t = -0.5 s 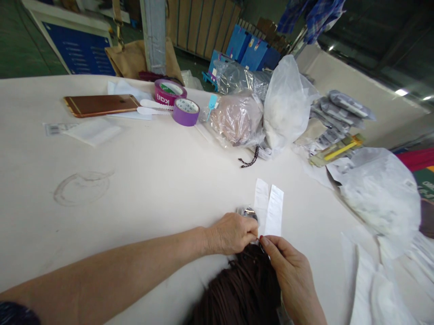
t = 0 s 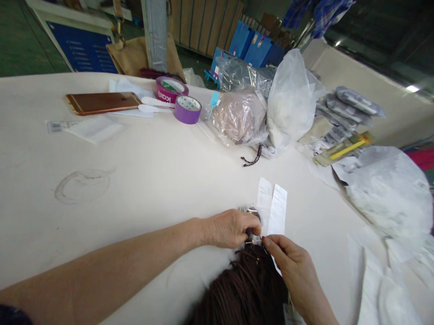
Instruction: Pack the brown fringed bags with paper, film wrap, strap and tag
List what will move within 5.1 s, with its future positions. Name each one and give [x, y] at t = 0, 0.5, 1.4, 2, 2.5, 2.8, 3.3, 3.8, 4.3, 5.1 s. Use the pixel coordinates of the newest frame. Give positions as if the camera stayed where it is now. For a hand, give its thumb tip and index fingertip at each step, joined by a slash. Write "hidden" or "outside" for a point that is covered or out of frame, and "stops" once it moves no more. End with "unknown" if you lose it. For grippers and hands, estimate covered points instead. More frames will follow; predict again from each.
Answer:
brown fringed bag: [247, 291] [247, 291] [247, 286] [246, 289] [246, 291] [243, 291] [241, 292] [240, 293] [239, 304] [239, 291]
hang tag with string: [290, 313] [289, 311] [284, 301] hidden hidden hidden hidden hidden hidden [264, 324]
left hand: [244, 235]/[256, 241] [244, 235]/[255, 241] [249, 237]/[254, 241] [246, 244]/[242, 244] [247, 243]/[243, 245] [245, 241]/[241, 245] [243, 245]/[241, 243] [246, 242]/[240, 247] [243, 241]/[240, 246] [235, 220]/[230, 225]
right hand: [263, 238]/[263, 250] [258, 239]/[255, 246] [255, 240]/[249, 244] [254, 240]/[250, 247] [254, 240]/[251, 249] [255, 240]/[251, 249] [256, 242]/[252, 243] [256, 242]/[253, 244] [254, 241]/[251, 245] [257, 238]/[254, 242]

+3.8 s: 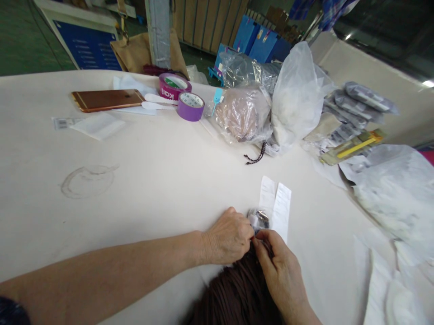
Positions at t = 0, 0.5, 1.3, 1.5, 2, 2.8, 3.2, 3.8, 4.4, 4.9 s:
brown fringed bag: [241, 291] [240, 297] [244, 281] [246, 279] [246, 278] [248, 282] [248, 283] [247, 283] [249, 296] [249, 296]
hang tag with string: hidden hidden [264, 323] [264, 317] [268, 311] [271, 308] [271, 309] [269, 312] [273, 311] [276, 301]
left hand: [248, 240]/[241, 245] [245, 239]/[241, 244] [237, 218]/[232, 223] [238, 216]/[235, 222] [244, 225]/[248, 216] [255, 235]/[253, 237] [252, 232]/[253, 236] [250, 232]/[253, 235] [257, 237]/[259, 224] [262, 237]/[259, 222]
right hand: [257, 240]/[254, 242] [256, 239]/[252, 243] [259, 237]/[256, 240] [249, 229]/[245, 229] [250, 227]/[247, 226] [260, 225]/[256, 225] [262, 226]/[259, 226] [258, 232]/[256, 231] [273, 262]/[276, 253] [273, 282]/[268, 279]

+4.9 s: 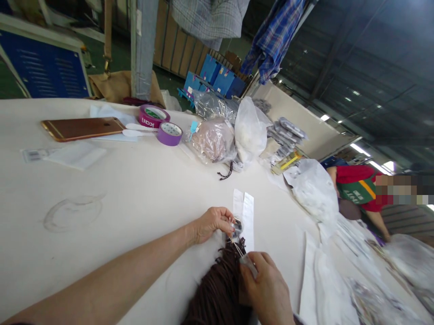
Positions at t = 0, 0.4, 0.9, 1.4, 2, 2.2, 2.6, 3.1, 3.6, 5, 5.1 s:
brown fringed bag: [227, 289] [227, 289] [227, 289] [227, 289] [227, 289] [227, 289] [230, 298] [231, 298] [232, 292] [236, 295] [238, 297]
coiled strap wrapped in film: [235, 227] [235, 227] [235, 227] [235, 227] [235, 227] [235, 227] [235, 227] [235, 227] [235, 227] [227, 225] [226, 225]
hang tag with string: [248, 275] [247, 280] [244, 275] [258, 284] [228, 249] [223, 245] [214, 231] [211, 226] [166, 213] [170, 235] [170, 235]
left hand: [235, 232]/[233, 223] [235, 233]/[234, 226] [234, 237]/[235, 234] [233, 233]/[235, 231] [234, 257]/[238, 229] [233, 265]/[229, 230] [240, 259]/[227, 253] [222, 254]/[220, 249] [158, 229]/[163, 230] [227, 220]/[218, 219] [227, 221]/[218, 220]
right hand: [246, 266]/[243, 266] [249, 277]/[250, 272] [243, 275]/[250, 272] [250, 264]/[253, 276] [235, 248]/[238, 253] [234, 245]/[235, 251] [230, 239]/[224, 239] [234, 251]/[226, 258] [228, 255]/[221, 253] [234, 265]/[228, 261] [226, 288]/[221, 278]

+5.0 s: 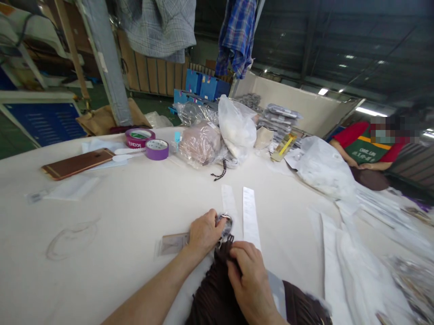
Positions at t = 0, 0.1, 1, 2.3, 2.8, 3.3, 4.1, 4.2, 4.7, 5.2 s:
brown fringed bag: [256, 298] [256, 299] [256, 313] outside outside outside outside outside outside outside
coiled strap wrapped in film: [224, 224] [223, 225] [247, 243] [254, 275] [249, 290] [248, 294] [249, 284] [248, 286] [252, 288] [258, 293]
left hand: [223, 219]/[216, 220] [223, 220]/[216, 221] [242, 239]/[242, 235] [246, 278]/[250, 265] [243, 323]/[254, 282] [244, 316]/[250, 283] [238, 310]/[242, 297] [236, 308]/[237, 299] [237, 299]/[236, 308] [238, 315]/outside
right hand: [232, 263]/[226, 259] [223, 288]/[215, 278] [249, 284]/[241, 280] [249, 309]/[248, 313] [250, 310]/[250, 318] unknown

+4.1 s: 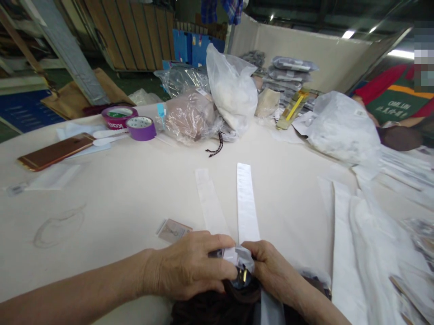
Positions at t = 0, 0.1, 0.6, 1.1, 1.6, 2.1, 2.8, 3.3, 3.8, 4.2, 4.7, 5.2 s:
brown fringed bag: [252, 305] [250, 307] [252, 314] [255, 311] [251, 310] [254, 316] [253, 318] [255, 320] [255, 307] [248, 301] [251, 307] [248, 302]
coiled strap wrapped in film: [238, 265] [237, 266] [241, 268] [247, 274] [244, 269] [248, 271] [237, 263] [230, 258] [232, 264] [233, 268] [237, 288] [236, 291]
left hand: [226, 290]/[233, 276] [225, 287]/[229, 277] [225, 279]/[227, 286] [226, 296]/[228, 305] [229, 283]/[227, 288] [241, 289]/[242, 292] [247, 304]/[237, 296] [242, 302]/[240, 309] [246, 308]/[235, 324] [239, 290]/[226, 280] [235, 309]/[221, 299] [229, 309]/[221, 303]
right hand: [243, 263]/[238, 275] [243, 263]/[237, 274] [248, 265]/[238, 272] [244, 257]/[234, 265] [245, 246]/[241, 261] [244, 247]/[235, 257] [242, 250]/[236, 263] [242, 251]/[238, 265] [236, 261]/[236, 276] [240, 257]/[237, 269] [237, 263]/[228, 267] [223, 258]/[226, 275]

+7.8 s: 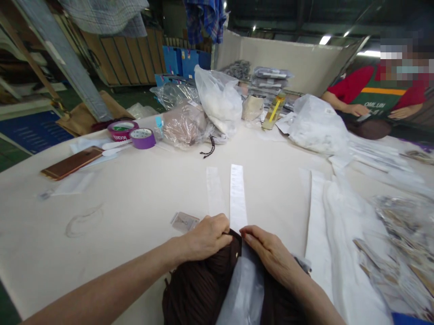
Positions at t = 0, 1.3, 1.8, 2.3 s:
brown fringed bag: [237, 289] [236, 298] stops
translucent film wrap strip: [244, 291] [240, 298] [237, 313] [240, 323]
left hand: [230, 238]/[228, 239] [236, 283]/[228, 283] unknown
right hand: [245, 233]/[238, 236] [262, 316]/[260, 305] outside outside

